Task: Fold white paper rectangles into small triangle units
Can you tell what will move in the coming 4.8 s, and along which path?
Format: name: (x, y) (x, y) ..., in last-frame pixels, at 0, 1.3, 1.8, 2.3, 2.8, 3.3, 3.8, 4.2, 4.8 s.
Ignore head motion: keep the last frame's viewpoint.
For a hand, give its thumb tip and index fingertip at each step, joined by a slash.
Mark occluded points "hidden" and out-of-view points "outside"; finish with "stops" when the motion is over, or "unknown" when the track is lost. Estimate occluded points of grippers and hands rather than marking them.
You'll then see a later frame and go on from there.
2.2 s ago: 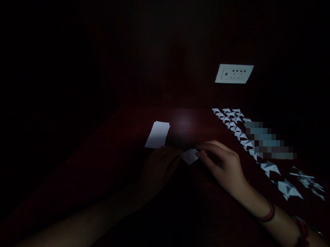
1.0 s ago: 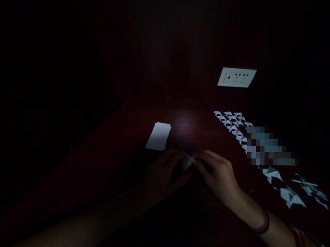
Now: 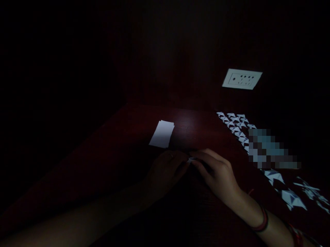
small folded white paper: (191, 160) (191, 163) (192, 164) (190, 164) (189, 166) stops
left hand: (187, 163)/(189, 160) (185, 163)/(187, 158) (188, 162)/(188, 155) (186, 162)/(188, 155) (184, 163)/(188, 161) (180, 174)/(188, 167) (182, 178)/(187, 171) (183, 176)/(188, 170) (183, 173)/(188, 168)
right hand: (197, 161)/(189, 156) (197, 158)/(194, 162) (195, 160)/(197, 166) (196, 162)/(193, 160) (195, 163)/(192, 158) (197, 168)/(184, 165) (196, 169)/(187, 167) (197, 166)/(185, 161) (195, 166)/(184, 159)

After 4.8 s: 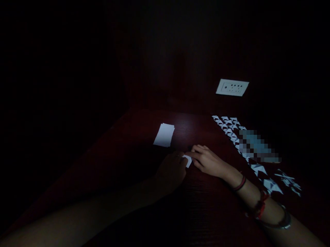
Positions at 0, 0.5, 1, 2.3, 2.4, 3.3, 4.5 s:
left hand: (183, 166)/(187, 162) (182, 167)/(185, 162) (179, 168)/(183, 162) (183, 172)/(188, 168) (184, 172)/(188, 168) (181, 171)/(187, 167) (184, 172)/(190, 169)
right hand: (193, 160)/(183, 155) (195, 160)/(186, 158) (196, 163)/(187, 162) (194, 169)/(190, 160) (194, 170)/(189, 159) (199, 154)/(197, 157) (198, 158)/(189, 157)

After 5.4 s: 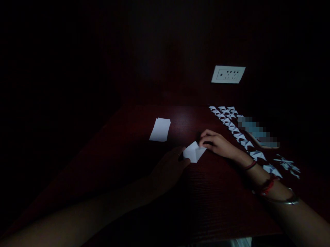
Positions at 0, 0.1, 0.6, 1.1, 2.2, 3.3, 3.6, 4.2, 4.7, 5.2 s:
left hand: (183, 164)/(187, 160) (182, 165)/(188, 161) (180, 165)/(187, 161) (181, 164)/(188, 161) (185, 166)/(193, 158) (186, 167)/(195, 159) (186, 165)/(194, 156) stops
right hand: (204, 145)/(200, 148) (203, 146)/(198, 147) (200, 151)/(197, 147) (197, 147)/(195, 140) (200, 145)/(197, 138) (197, 148)/(193, 141) stops

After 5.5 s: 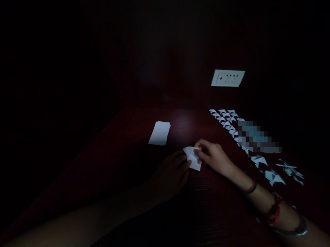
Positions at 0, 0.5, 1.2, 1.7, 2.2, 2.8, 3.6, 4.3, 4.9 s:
small folded white paper: (193, 158) (193, 157) (195, 160) (196, 164) (189, 157) (184, 158) (185, 155) (184, 151) (185, 154)
left hand: (187, 173)/(194, 162) (186, 172)/(193, 162) (186, 171)/(193, 159) (190, 173)/(193, 163) (184, 159)/(185, 153) (179, 155)/(183, 156) (181, 155)/(185, 153) (181, 153)/(183, 151) (182, 153)/(185, 154)
right hand: (197, 151)/(195, 152) (196, 153)/(192, 148) (198, 155)/(191, 152) (197, 160)/(192, 159) (197, 156)/(192, 155) (192, 156)/(188, 156) (191, 153)/(186, 153) (189, 151)/(185, 153) (188, 153)/(185, 148)

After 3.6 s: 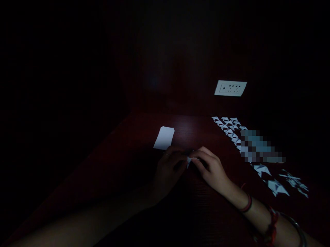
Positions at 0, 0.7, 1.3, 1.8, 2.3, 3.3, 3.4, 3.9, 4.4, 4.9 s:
small folded white paper: (189, 161) (188, 158) (189, 161) (190, 160) (193, 162) (190, 162) (190, 162) (191, 164) (191, 164) (195, 170)
left hand: (185, 161)/(188, 160) (185, 159)/(187, 157) (186, 160)/(189, 160) (187, 162)/(188, 159) (187, 161)/(189, 160) (188, 162)/(189, 158) (188, 160)/(188, 159) (188, 161)/(188, 160) (188, 161)/(188, 160) (188, 167)/(188, 166)
right hand: (195, 160)/(189, 160) (193, 158)/(189, 159) (192, 160)/(189, 154) (195, 158)/(192, 158) (195, 158)/(192, 161) (196, 159)/(195, 163) (196, 159)/(196, 163) (195, 161)/(195, 165) (196, 161)/(193, 156) (196, 164)/(194, 162)

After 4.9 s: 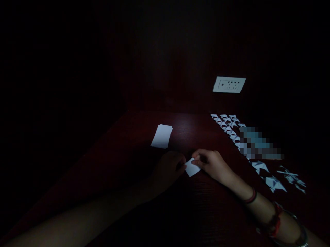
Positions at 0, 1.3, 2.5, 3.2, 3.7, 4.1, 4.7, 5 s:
small folded white paper: (192, 167) (190, 170) (190, 171) (189, 172) stops
left hand: (186, 164)/(185, 163) (188, 173)/(191, 167) (179, 174)/(189, 170) (180, 174)/(187, 170) (180, 172)/(185, 170) (179, 172)/(183, 170) (181, 175)/(181, 175) (179, 174)/(180, 174)
right hand: (194, 161)/(192, 159) (198, 169)/(196, 173) (199, 170)/(189, 170) (194, 171)/(186, 168) (194, 170)/(189, 171) (194, 172)/(193, 178) (196, 176)/(191, 182) (197, 174)/(190, 173)

